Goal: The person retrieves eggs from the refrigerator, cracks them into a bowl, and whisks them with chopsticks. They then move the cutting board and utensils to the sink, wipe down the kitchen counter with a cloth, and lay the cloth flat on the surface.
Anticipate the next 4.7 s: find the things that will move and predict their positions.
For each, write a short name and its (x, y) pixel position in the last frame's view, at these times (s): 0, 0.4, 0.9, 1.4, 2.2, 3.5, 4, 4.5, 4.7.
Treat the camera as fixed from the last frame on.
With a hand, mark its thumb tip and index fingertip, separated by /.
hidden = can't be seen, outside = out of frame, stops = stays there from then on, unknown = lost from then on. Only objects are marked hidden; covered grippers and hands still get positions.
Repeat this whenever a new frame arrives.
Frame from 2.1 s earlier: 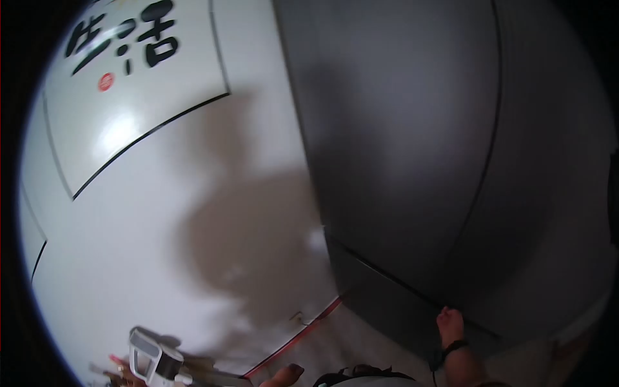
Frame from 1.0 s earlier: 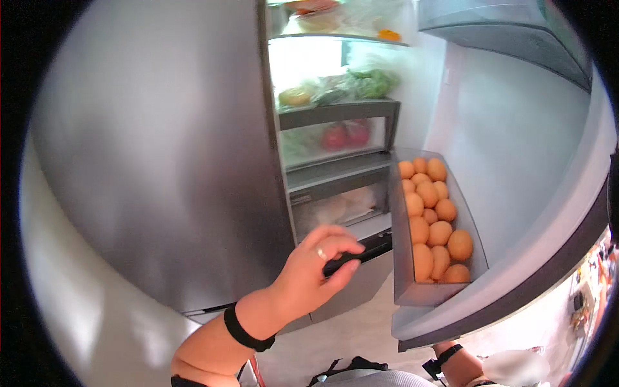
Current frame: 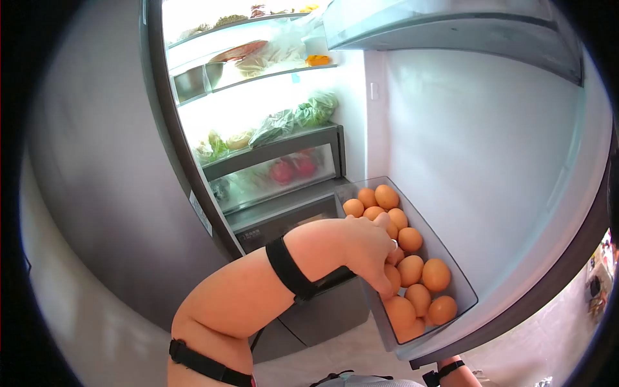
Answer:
grey refrigerator door with egg bin: (484, 169) (480, 173) (478, 175) (412, 180) (303, 162) hidden hidden hidden hidden
brown egg: hidden (390, 278) (264, 228) (204, 334) (320, 313) (471, 175) (417, 140) (383, 129) (366, 127)
brown egg: hidden hidden hidden hidden hidden (433, 169) (396, 158) (357, 136) (343, 136)
left hand: (387, 293)/(382, 263) (381, 296)/(389, 262) (253, 239)/(280, 212) (195, 336)/(211, 330) (315, 309)/(326, 311) (434, 166)/(435, 169) (393, 155)/(394, 158) (353, 134)/(356, 137) (339, 134)/(342, 136)
right hand: (421, 313)/(422, 311) (412, 312)/(413, 310) (394, 325)/(397, 323) (340, 330)/(344, 325) (348, 280)/(344, 271) (470, 174)/(471, 176) (417, 138)/(417, 141) (383, 126)/(383, 129) (366, 125)/(366, 128)

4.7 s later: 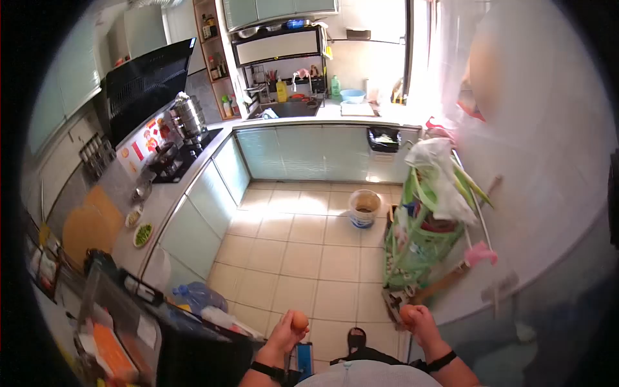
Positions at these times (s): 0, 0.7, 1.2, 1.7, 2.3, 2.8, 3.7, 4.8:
brown egg: (408, 314) (357, 164) (359, 127) (362, 109) (364, 108) (365, 103) (350, 95) (348, 87)
brown egg: (299, 321) (277, 169) (302, 120) (319, 102) (334, 97) (338, 94) (345, 93) (343, 85)
left hand: (290, 311)/(301, 316) (272, 163)/(279, 169) (299, 116)/(303, 121) (318, 98)/(321, 102) (333, 94)/(336, 97) (338, 92)/(340, 93) (348, 93)/(348, 93) (344, 86)/(347, 83)
right hand: (411, 311)/(410, 308) (355, 159)/(357, 162) (355, 123)/(357, 125) (359, 109)/(363, 104) (363, 109)/(365, 103) (363, 103)/(367, 99) (349, 93)/(352, 93) (352, 88)/(350, 84)

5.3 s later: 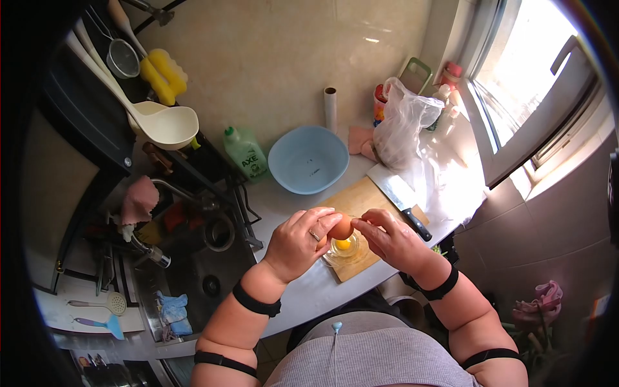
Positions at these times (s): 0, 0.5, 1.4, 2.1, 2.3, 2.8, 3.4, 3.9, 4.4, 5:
brown egg: (341, 226) (341, 227) (349, 253) (424, 252) (438, 252) stops
brown egg: hidden hidden (327, 261) (343, 261) (356, 258) (391, 238) (392, 230) (362, 232) (347, 234) (340, 232)
left hand: (327, 241)/(340, 217) (327, 242)/(342, 220) (355, 261)/(352, 247) (352, 255)/(357, 246) (362, 251)/(366, 245) (332, 242)/(327, 232) (315, 253)/(313, 244) (350, 246)/(350, 221) (343, 244)/(341, 226) (335, 241)/(336, 222)
right hand: (373, 239)/(356, 222) (375, 243)/(357, 225) (360, 264)/(369, 243) (428, 251)/(439, 237) (374, 270)/(381, 244) (393, 245)/(402, 225) (394, 236)/(395, 219) (364, 239)/(363, 220) (352, 246)/(355, 227) (360, 243)/(351, 226)

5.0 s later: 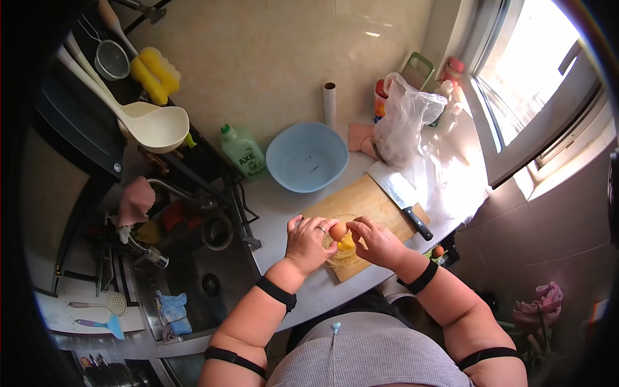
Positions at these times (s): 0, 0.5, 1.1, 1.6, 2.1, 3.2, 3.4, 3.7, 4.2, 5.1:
brown egg: (339, 231) (339, 220) (341, 218) (341, 234) (345, 249) (437, 259) stops
pink cleaning cloth: (361, 138) (361, 138) (361, 138) (361, 138) (361, 138) (361, 138) (361, 138) (361, 138) (361, 138) (368, 103)
thin clear plastic bag: (455, 191) (455, 191) (455, 191) (455, 191) (455, 191) (455, 191) (455, 191) (459, 187) (439, 158) (443, 169)
left hand: (334, 242)/(335, 223) (325, 235)/(344, 218) (326, 234)/(352, 222) (332, 243)/(324, 223) (353, 254)/(346, 240) (351, 267)/(350, 252) (314, 289)/(310, 269) (310, 292)/(304, 273) (313, 279)/(309, 264) (303, 264)/(297, 248)
right hand: (359, 244)/(351, 226) (375, 239)/(358, 220) (380, 241)/(366, 222) (363, 250)/(366, 231) (369, 256)/(372, 241) (463, 231)/(466, 227) (459, 209)/(472, 187) (453, 197)/(456, 193) (439, 173)/(447, 157) (383, 86)/(383, 91)

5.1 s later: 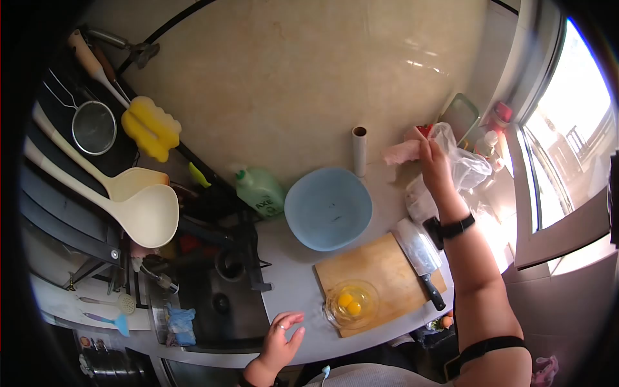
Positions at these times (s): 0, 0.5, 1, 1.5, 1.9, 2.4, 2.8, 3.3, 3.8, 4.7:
pink cleaning cloth: (402, 152) (343, 323) (355, 328) (384, 176) stops
pair of red chopsticks: hidden hidden hidden hidden hidden hidden hidden hidden (103, 285) (353, 357)
left hand: (303, 331)/(299, 316) (349, 332)/(346, 313) (346, 360)/(336, 333) (281, 366)/(273, 354) (209, 324)/(211, 322) (122, 274)/(121, 273) (115, 245)/(111, 243) (112, 241)/(109, 240) (91, 307)/(93, 303) (311, 354)/(312, 353)
right hand: (420, 144)/(419, 149) (359, 335)/(360, 327) (375, 332)/(380, 325) (412, 238)/(418, 225) (403, 307)/(395, 305) (376, 342)/(369, 342) (385, 359)/(380, 357) (371, 367)/(367, 368) (324, 350)/(318, 346) (406, 349)/(394, 350)

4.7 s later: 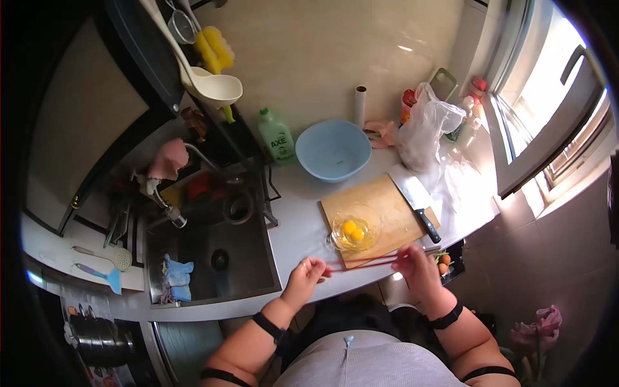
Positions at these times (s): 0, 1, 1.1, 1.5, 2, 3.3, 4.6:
pair of red chopsticks: (366, 262) (394, 229) (392, 232) (394, 228) (396, 236) (399, 244) (403, 243)
left hand: (323, 265)/(323, 266) (335, 245)/(331, 230) (334, 246)/(331, 230) (333, 250)/(330, 232) (335, 249)/(332, 231) (336, 247)/(333, 230) (340, 247)/(337, 230)
right hand: (414, 246)/(404, 250) (408, 230)/(403, 229) (404, 230)/(399, 228) (407, 222)/(400, 227) (409, 227)/(403, 230) (415, 235)/(409, 237) (418, 235)/(414, 238)

